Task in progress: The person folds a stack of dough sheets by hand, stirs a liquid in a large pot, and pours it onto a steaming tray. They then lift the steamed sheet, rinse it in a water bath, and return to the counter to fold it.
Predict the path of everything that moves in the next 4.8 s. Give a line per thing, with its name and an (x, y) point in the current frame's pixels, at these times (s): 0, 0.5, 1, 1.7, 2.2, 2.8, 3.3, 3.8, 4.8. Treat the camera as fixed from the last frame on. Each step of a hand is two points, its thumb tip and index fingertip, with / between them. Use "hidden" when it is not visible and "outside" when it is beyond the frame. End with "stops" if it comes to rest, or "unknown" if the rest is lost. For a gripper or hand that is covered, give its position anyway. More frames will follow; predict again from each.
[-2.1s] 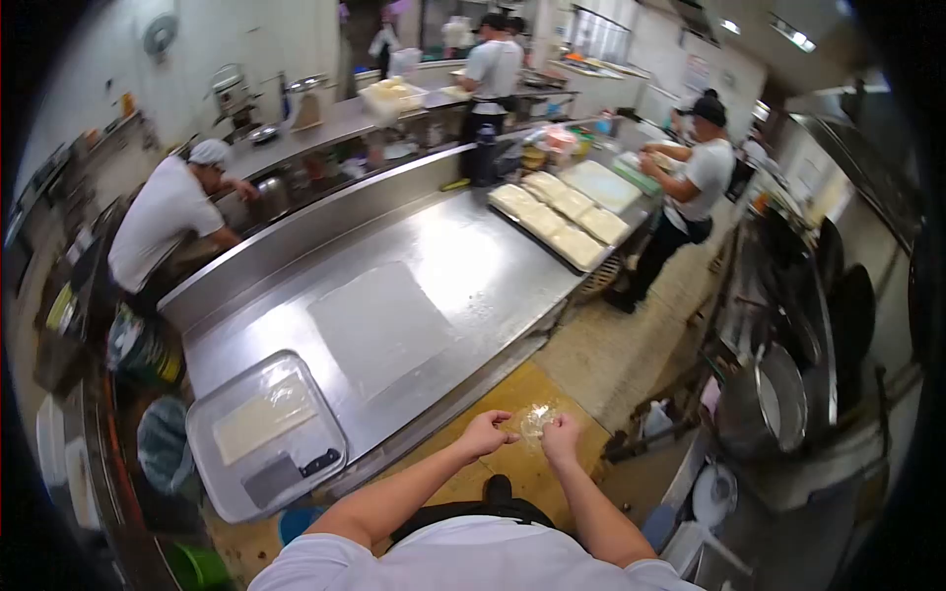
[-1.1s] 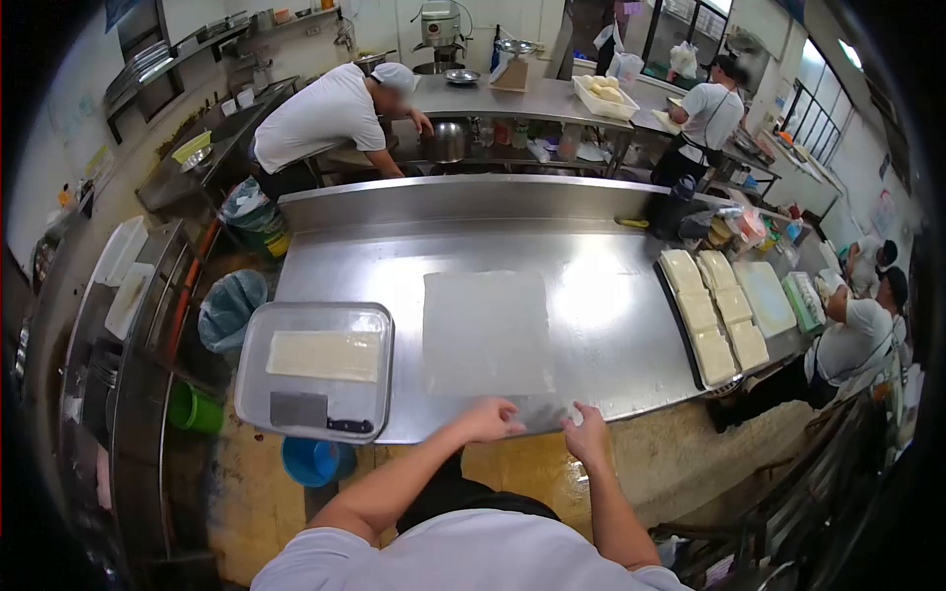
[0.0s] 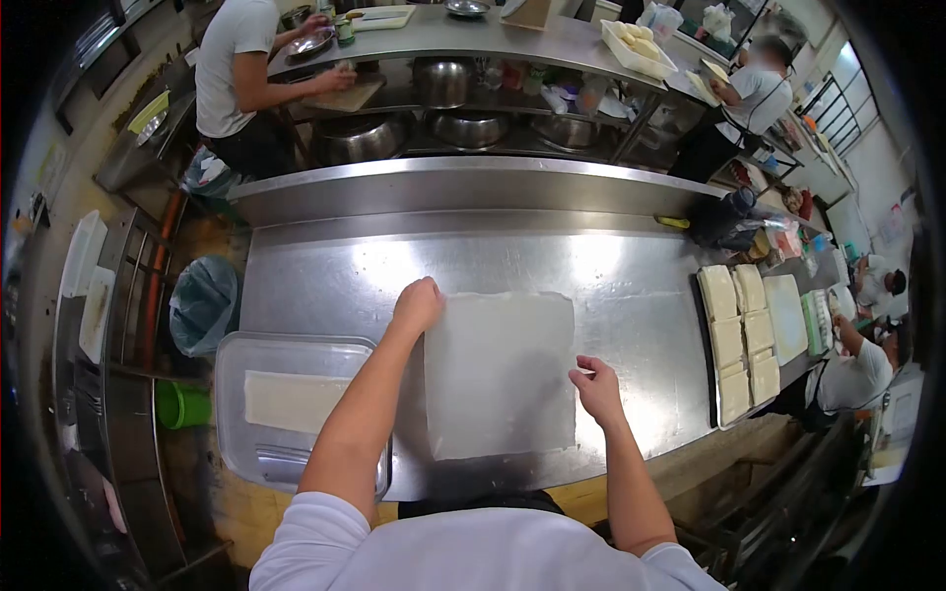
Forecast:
thin translucent dough sheet: (500, 372) (500, 372) (498, 374) (500, 375) (499, 395) (490, 394) (506, 394) stops
left hand: (439, 301)/(431, 292) (447, 309)/(434, 303) (443, 304)/(436, 305) (444, 309)/(436, 307) (432, 402)/(433, 396) (416, 387)/(413, 381) (436, 356)/(432, 342) (446, 358)/(436, 350) (449, 365)/(441, 361)
right hand: (571, 373)/(580, 359) (551, 321)/(554, 308) (511, 306)/(504, 306) (575, 302)/(571, 305) (578, 389)/(573, 379) (533, 372)/(554, 343) (435, 386)/(451, 350) (525, 338)/(537, 322) (577, 355)/(573, 356)

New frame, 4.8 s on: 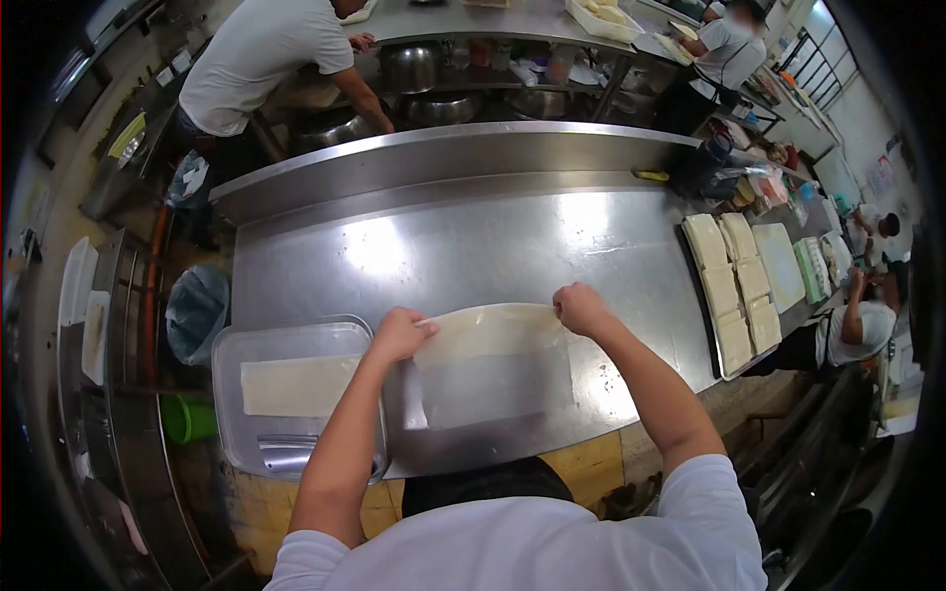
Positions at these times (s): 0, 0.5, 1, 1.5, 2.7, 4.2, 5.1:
thin translucent dough sheet: (491, 359) (507, 387) (507, 416) (502, 409) (589, 434) (275, 401) (273, 389)
left hand: (434, 329)/(427, 326) (434, 379)/(429, 371) (423, 443)/(421, 434) (408, 407)/(402, 399) (540, 408)/(526, 411) (223, 382)/(226, 388) (228, 371)/(231, 375)
right hand: (564, 308)/(560, 310) (591, 346)/(587, 344) (580, 409)/(575, 395) (435, 394)/(435, 384) (598, 447)/(598, 434) (342, 394)/(337, 385) (332, 382)/(332, 373)

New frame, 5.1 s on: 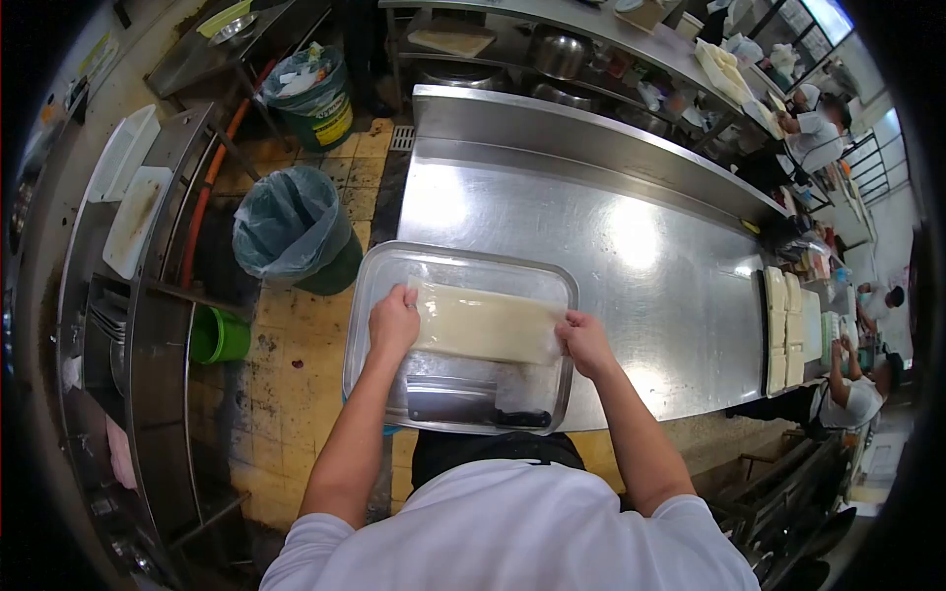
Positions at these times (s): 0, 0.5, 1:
left hand: (411, 292)/(407, 298) (410, 328)/(390, 313) (465, 347)/(453, 329)
right hand: (555, 326)/(547, 317) (556, 333)/(560, 316) (565, 377)/(571, 357)

